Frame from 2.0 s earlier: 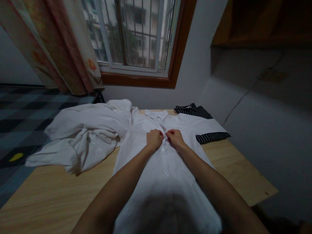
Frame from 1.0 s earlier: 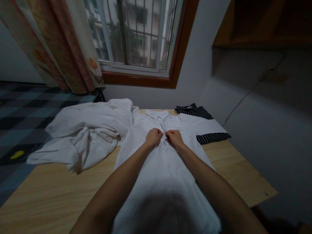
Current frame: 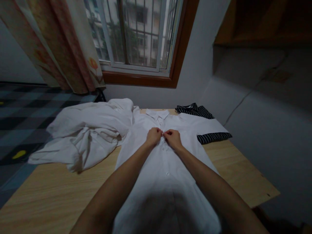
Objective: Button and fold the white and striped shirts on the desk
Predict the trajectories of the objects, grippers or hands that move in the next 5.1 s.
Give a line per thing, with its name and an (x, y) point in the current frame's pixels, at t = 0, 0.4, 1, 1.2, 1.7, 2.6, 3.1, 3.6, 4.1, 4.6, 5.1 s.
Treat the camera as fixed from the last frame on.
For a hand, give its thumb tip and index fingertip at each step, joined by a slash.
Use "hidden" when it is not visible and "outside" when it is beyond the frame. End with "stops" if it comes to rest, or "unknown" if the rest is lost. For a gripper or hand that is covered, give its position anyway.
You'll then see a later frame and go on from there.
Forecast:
left hand: (161, 132)/(162, 135) (161, 133)/(161, 134) (163, 149)/(160, 135) (164, 163)/(165, 147) (160, 166)/(164, 153) (161, 150)/(160, 152) (165, 153)/(163, 152) (166, 151)/(164, 152) (166, 151)/(166, 155) (166, 151)/(167, 155) (168, 151)/(169, 157)

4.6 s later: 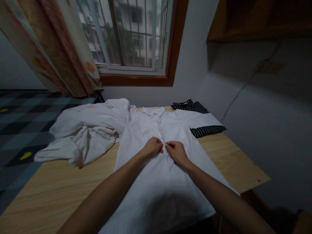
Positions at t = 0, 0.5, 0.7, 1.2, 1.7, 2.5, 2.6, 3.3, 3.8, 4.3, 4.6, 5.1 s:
white button-up collared shirt: (164, 150) (164, 151) (165, 151) (164, 151) (164, 152) (163, 151) (163, 150) (159, 143) (159, 144) (160, 145) (161, 147) (161, 148)
left hand: (162, 146)/(163, 149) (163, 145)/(163, 151) (163, 146)/(163, 150) (163, 143)/(164, 147) (162, 143)/(163, 148) (156, 139)/(155, 137) (154, 138)/(152, 133) (149, 131)/(148, 127) (155, 205)/(159, 177) (153, 178)/(152, 183) (154, 189)/(152, 194) (155, 184)/(155, 185)

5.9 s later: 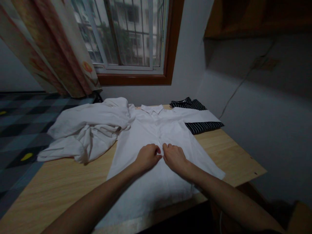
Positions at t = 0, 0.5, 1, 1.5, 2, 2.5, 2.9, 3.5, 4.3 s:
left hand: (160, 156)/(160, 155) (160, 154)/(159, 158) (161, 154)/(160, 157) (162, 155)/(162, 158) (162, 153)/(162, 157) (163, 151)/(163, 157) (160, 152)/(161, 157) (161, 153)/(161, 155) (156, 192)/(165, 165)
right hand: (167, 153)/(164, 150) (164, 150)/(164, 151) (169, 153)/(168, 147) (167, 154)/(166, 150) (165, 152)/(166, 151) (164, 154)/(165, 153) (164, 153)/(166, 153) (164, 152)/(169, 151) (187, 177)/(181, 159)

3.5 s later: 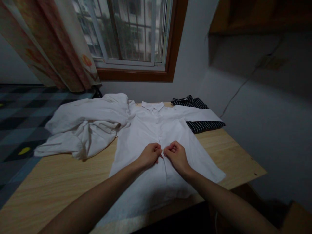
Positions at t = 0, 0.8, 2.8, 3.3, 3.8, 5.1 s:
white button-up collared shirt: (162, 144) (159, 145) (191, 148) (167, 144) (156, 143) (146, 143)
left hand: (161, 152)/(161, 153) (155, 190)/(165, 164) (166, 132)/(174, 121) unknown
right hand: (165, 150)/(170, 149) (187, 176)/(181, 158) unknown

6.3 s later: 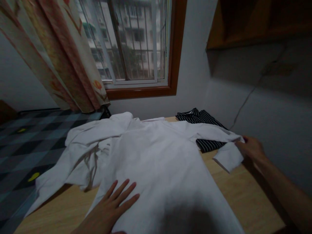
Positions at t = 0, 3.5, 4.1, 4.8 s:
white button-up collared shirt: (158, 162) (159, 163) (166, 166) (170, 159)
right hand: (238, 140)/(237, 139) (179, 151)/(179, 143) (184, 138)/(185, 133) (200, 118)/(200, 117)

